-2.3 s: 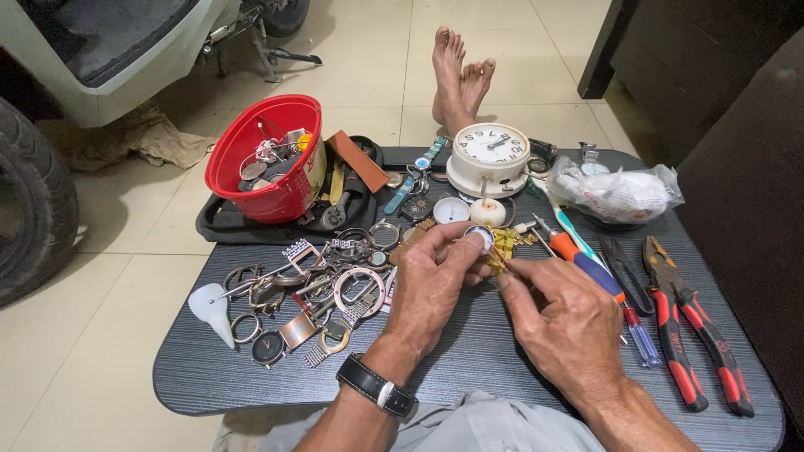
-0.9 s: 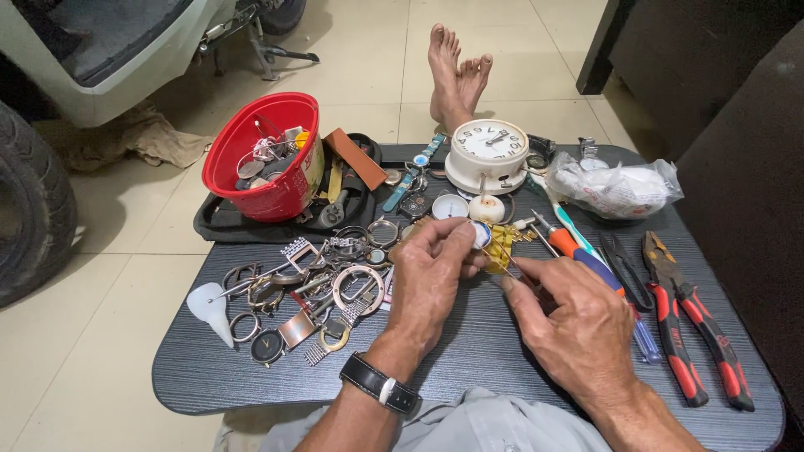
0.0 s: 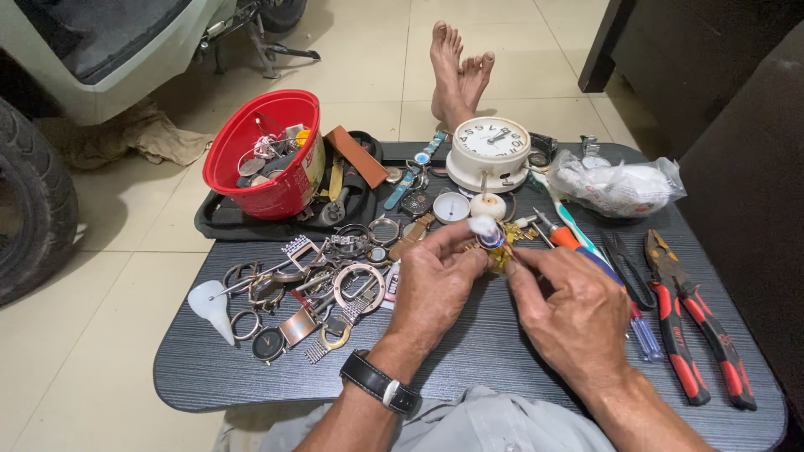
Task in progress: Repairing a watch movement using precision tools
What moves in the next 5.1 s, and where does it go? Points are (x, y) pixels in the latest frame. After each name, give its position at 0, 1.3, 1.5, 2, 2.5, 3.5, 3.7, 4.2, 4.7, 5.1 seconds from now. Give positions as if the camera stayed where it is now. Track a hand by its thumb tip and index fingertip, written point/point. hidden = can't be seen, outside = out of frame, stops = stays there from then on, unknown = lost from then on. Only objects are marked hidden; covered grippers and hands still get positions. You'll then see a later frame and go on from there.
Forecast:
small gold watch with blue dial: (489, 236) (486, 241) (485, 237) (484, 236) (487, 236) (477, 239) (476, 240) (478, 246) (482, 249) (475, 246)
left hand: (482, 262)/(481, 227) (478, 264)/(477, 234) (477, 259)/(476, 231) (478, 262)/(473, 227) (479, 261)/(482, 230) (474, 240)/(472, 232) (474, 238)/(474, 233) (474, 239)/(476, 235) (473, 240)/(483, 230) (458, 232)/(478, 222)
right hand: (519, 269)/(517, 254) (525, 281)/(527, 268) (522, 287)/(525, 273) (520, 280)/(518, 265) (525, 280)/(527, 267) (515, 287)/(513, 271) (516, 289)/(518, 269) (518, 287)/(512, 272) (519, 281)/(519, 266) (515, 287)/(510, 273)

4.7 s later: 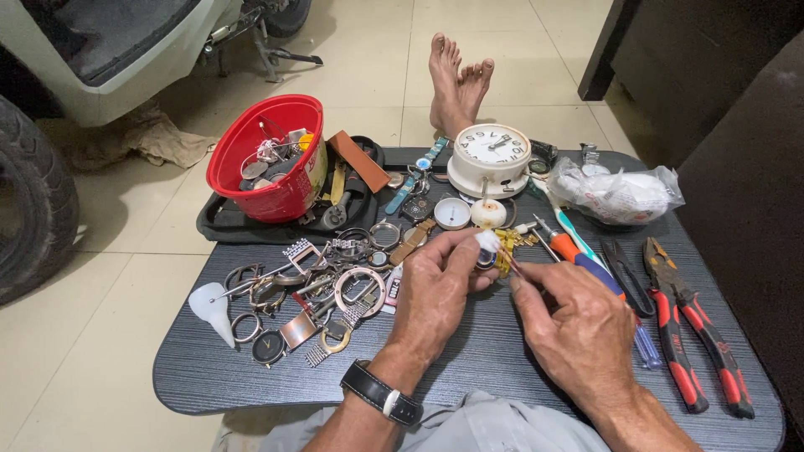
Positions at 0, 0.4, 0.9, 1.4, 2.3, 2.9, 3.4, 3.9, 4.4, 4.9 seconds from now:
small gold watch with blue dial: (484, 255) (477, 251) (481, 250) (478, 250) (479, 246) (477, 243) (474, 237) (479, 239) (486, 247) (480, 238)
left hand: (475, 245)/(484, 236) (460, 237)/(480, 228) (476, 248)/(483, 232) (470, 244)/(480, 229) (472, 262)/(465, 221) (469, 262)/(470, 227) (469, 252)/(467, 223) (473, 255)/(471, 224) (479, 262)/(477, 226) (473, 253)/(472, 220)

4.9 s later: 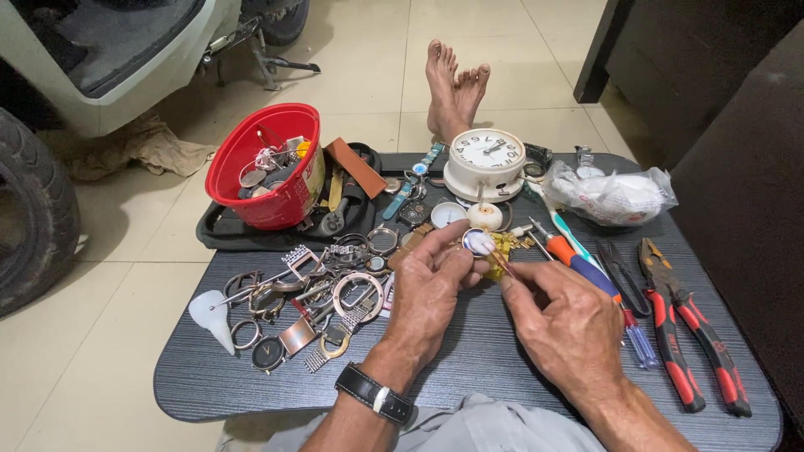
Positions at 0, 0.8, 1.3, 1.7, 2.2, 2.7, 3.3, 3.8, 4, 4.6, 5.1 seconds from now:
small gold watch with blue dial: (476, 242) (480, 247) (479, 246) (482, 250) (476, 244) (478, 246) (476, 240) (466, 244) (466, 242) (467, 239) (459, 238)
reddish metal tweezers: (502, 265) (503, 265) (507, 266) (507, 262) (507, 267) (511, 262) (507, 271) (519, 262) (510, 267) (506, 266) (524, 275)
small white cotton wad: (481, 244) (479, 241) (485, 243) (486, 240) (485, 247) (491, 237) (485, 252) (497, 237) (489, 242) (491, 238) (487, 247)
right hand: (510, 284)/(511, 272) (509, 282)/(507, 269) (515, 284)/(514, 271) (514, 280)/(514, 268) (517, 287)/(516, 274) (519, 280)/(521, 270) (517, 291)/(516, 277) (521, 282)/(527, 270) (512, 289)/(514, 279) (508, 290)/(511, 283) (518, 293)/(531, 283)

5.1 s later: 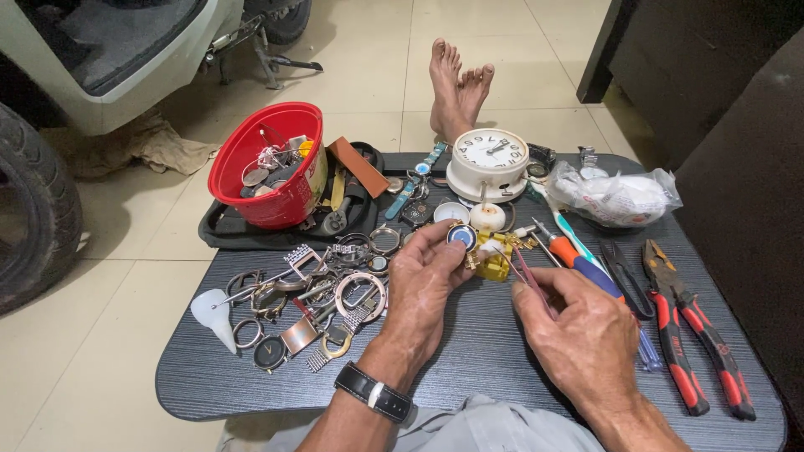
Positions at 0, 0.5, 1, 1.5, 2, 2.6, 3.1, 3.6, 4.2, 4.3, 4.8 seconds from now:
small gold watch with blue dial: (461, 237) (460, 238) (462, 239) (461, 241) (468, 245) (479, 250) (474, 245) (479, 250) (479, 248) (479, 249) (472, 241)
reddish metal tweezers: (526, 275) (507, 267) (506, 267) (515, 282) (498, 275) (500, 266) (509, 266) (506, 266) (502, 269) (494, 272) (514, 265)
small white cotton wad: (490, 247) (487, 246) (484, 240) (466, 240) (471, 244) (476, 243) (488, 242) (484, 242) (479, 243) (473, 247) (491, 240)
left hand: (459, 250)/(457, 223) (457, 249)/(456, 224) (464, 252)/(458, 223) (456, 239)/(453, 215) (469, 245)/(464, 223) (473, 262)/(474, 225) (470, 256)/(465, 218) (471, 263)/(467, 223) (472, 262)/(467, 225) (473, 263)/(470, 228) (470, 249)/(467, 223)
right hand: (521, 293)/(533, 283) (515, 288)/(517, 279) (511, 291)/(509, 279) (507, 297)/(512, 279) (498, 293)/(498, 277) (506, 284)/(504, 272) (517, 286)/(516, 277) (512, 287)/(513, 277) (509, 287)/(507, 273) (501, 292)/(500, 276) (516, 287)/(520, 278)

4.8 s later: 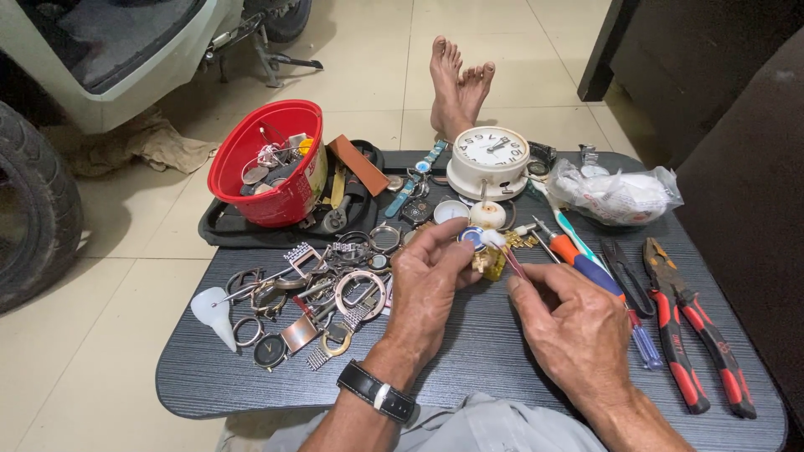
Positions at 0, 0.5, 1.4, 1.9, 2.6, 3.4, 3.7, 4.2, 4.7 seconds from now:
small white cotton wad: (492, 239) (486, 243) (483, 230) (496, 225) (487, 228) (481, 236) (502, 224) (489, 232) (489, 233)
left hand: (471, 248)/(468, 222) (469, 253)/(466, 226) (468, 241)/(466, 219) (464, 239)/(466, 214) (482, 256)/(470, 233) (478, 256)/(478, 233) (479, 254)/(472, 227) (476, 256)/(467, 239) (475, 259)/(473, 236)
right hand: (517, 285)/(521, 276) (514, 290)/(512, 278) (511, 278)/(511, 264) (514, 273)/(516, 264) (511, 276)/(511, 264) (508, 284)/(505, 269) (526, 272)/(528, 258) (514, 280)/(512, 267) (515, 280)/(515, 270)

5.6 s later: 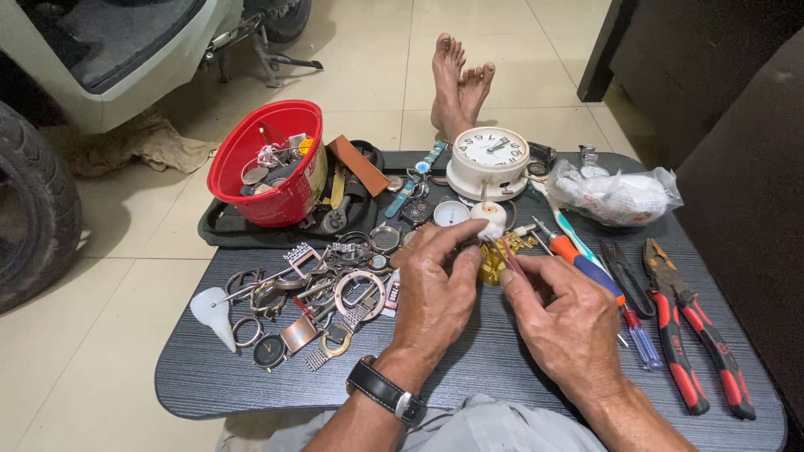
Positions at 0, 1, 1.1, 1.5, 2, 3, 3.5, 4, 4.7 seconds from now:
small gold watch with blue dial: (466, 246) (465, 243) (463, 244) (462, 244) (458, 239) (456, 233) (461, 235) (465, 247) (460, 253)
reddish metal tweezers: (510, 259) (513, 257) (510, 259) (507, 259) (525, 250) (510, 258) (507, 269) (500, 265) (499, 268)
small white cotton wad: (491, 231) (494, 233) (491, 234) (488, 234) (509, 224) (485, 229) (472, 234) (477, 241) (474, 245)
left hand: (474, 255)/(486, 227) (476, 254)/(473, 240) (475, 254)/(469, 236) (475, 254)/(472, 239) (469, 249)/(464, 217) (449, 233)/(457, 221) (460, 236)/(460, 222) (465, 238)/(467, 227) (462, 239)/(468, 224)
right hand: (510, 280)/(511, 263) (515, 279)/(517, 266) (514, 279)/(514, 271) (509, 281)/(511, 271) (526, 274)/(529, 265) (509, 278)/(512, 269) (504, 286)/(510, 269) (500, 286)/(502, 265) (501, 292)/(503, 271)

